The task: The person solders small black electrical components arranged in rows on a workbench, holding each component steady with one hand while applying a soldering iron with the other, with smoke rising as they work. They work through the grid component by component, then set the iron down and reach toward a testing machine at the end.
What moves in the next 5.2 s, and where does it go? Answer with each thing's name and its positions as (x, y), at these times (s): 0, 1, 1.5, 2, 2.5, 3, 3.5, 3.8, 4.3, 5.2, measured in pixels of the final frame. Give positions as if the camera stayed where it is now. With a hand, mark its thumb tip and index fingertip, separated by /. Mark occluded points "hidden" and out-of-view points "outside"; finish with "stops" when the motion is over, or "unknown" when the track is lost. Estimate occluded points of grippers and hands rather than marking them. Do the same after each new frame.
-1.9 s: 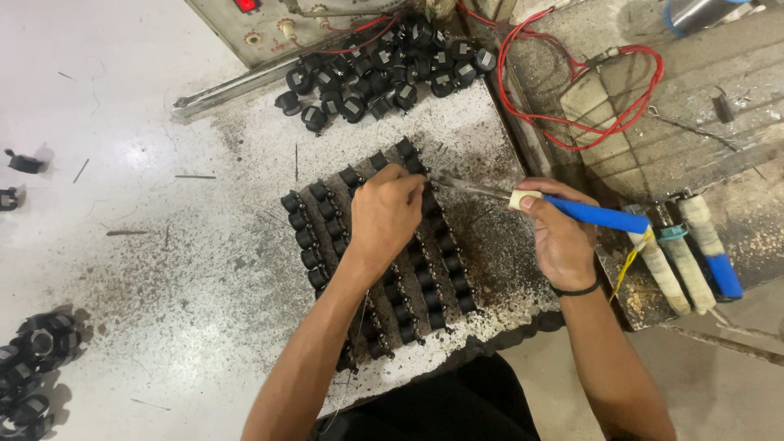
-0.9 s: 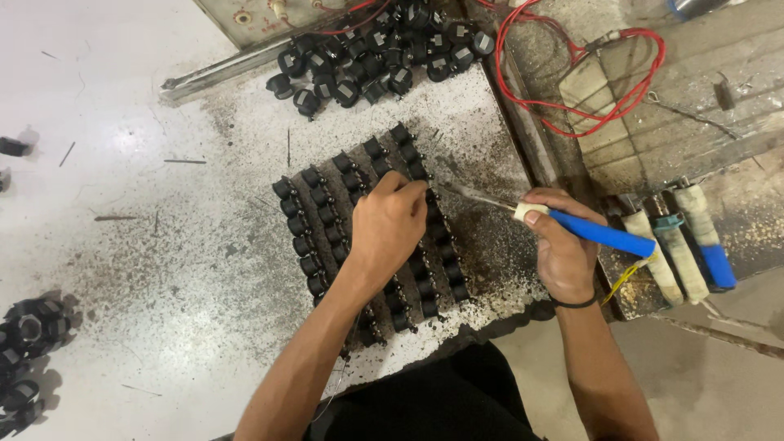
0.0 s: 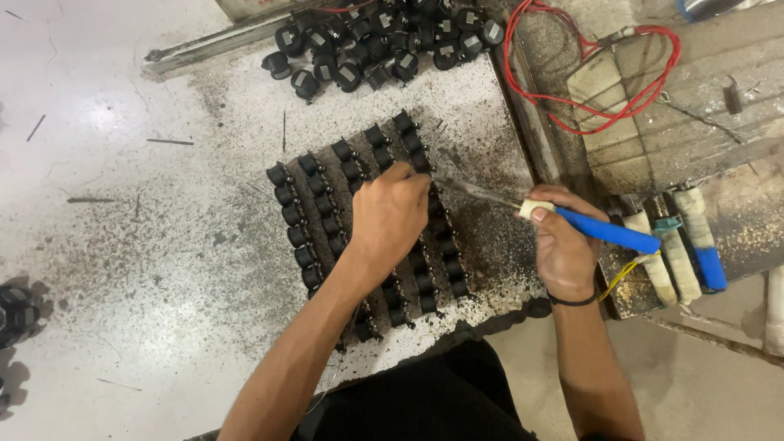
blue-handled soldering iron: (560, 217) (560, 246) (565, 242) (564, 242) (572, 261) (578, 259) stops
left hand: (422, 186)/(424, 188) (428, 211)/(434, 203) (429, 213)/(433, 201) (432, 205)/(434, 201) (432, 234)/(441, 219) (442, 235)/(445, 221) (439, 232)/(445, 221) stops
right hand: (541, 212)/(540, 197) (539, 248)/(538, 226) (544, 240)/(545, 224) (544, 242)/(543, 224) (550, 262)/(551, 243) (560, 259)/(556, 241) (564, 253)/(561, 236) (562, 255)/(557, 238) (563, 255)/(561, 237) (558, 259)/(558, 239)

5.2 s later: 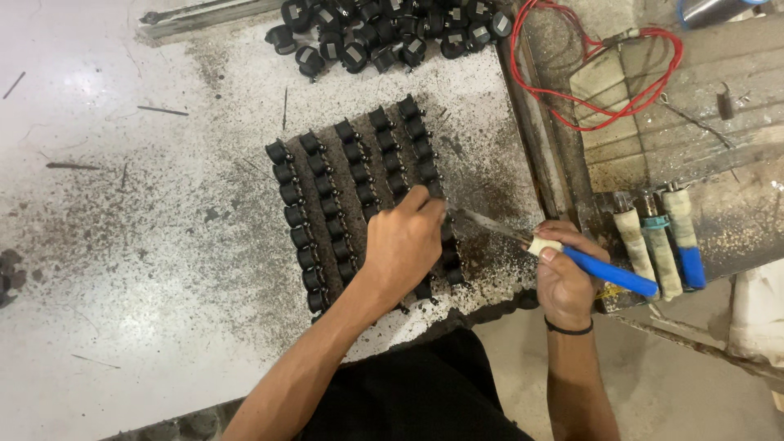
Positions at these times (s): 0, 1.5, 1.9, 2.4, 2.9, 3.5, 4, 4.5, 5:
blue-handled soldering iron: (566, 252) (574, 284) (575, 282) (599, 293) (581, 308) (586, 306) (582, 309) (610, 320) (586, 338)
left hand: (433, 219)/(436, 213) (437, 246)/(448, 234) (437, 243)/(444, 233) (440, 248)/(438, 242) (442, 271)/(451, 255) (445, 268)/(452, 257) (441, 264)/(446, 259) (439, 275)/(440, 267) (447, 297)/(454, 279)
right hand: (548, 254)/(550, 235) (553, 269)/(543, 262) (557, 269)/(545, 262) (576, 281)/(564, 273) (565, 294)/(552, 284) (568, 291)/(558, 283) (565, 292)/(553, 284) (590, 303)/(581, 293) (570, 321)/(557, 314)

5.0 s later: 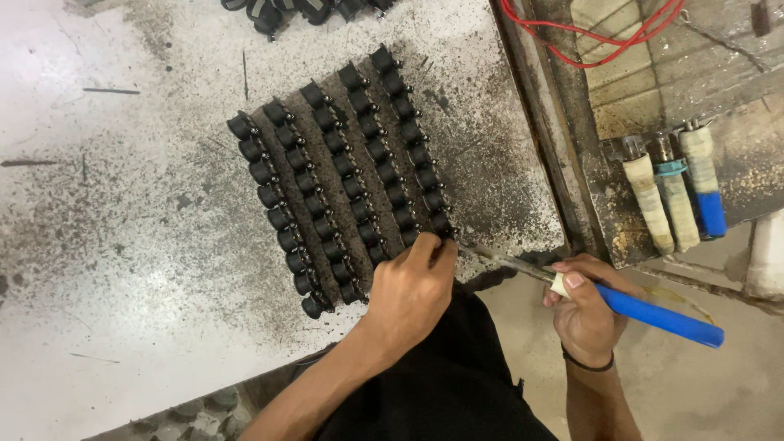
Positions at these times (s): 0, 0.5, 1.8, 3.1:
blue-handled soldering iron: (594, 294) (598, 299) (596, 303) (781, 210)
left hand: (443, 263)/(450, 244) (447, 264)/(452, 245) (440, 264)/(453, 242) (386, 259)/(378, 241)
right hand: (577, 278)/(563, 272) (581, 281)/(572, 273) (578, 285)/(569, 275) outside/(779, 172)

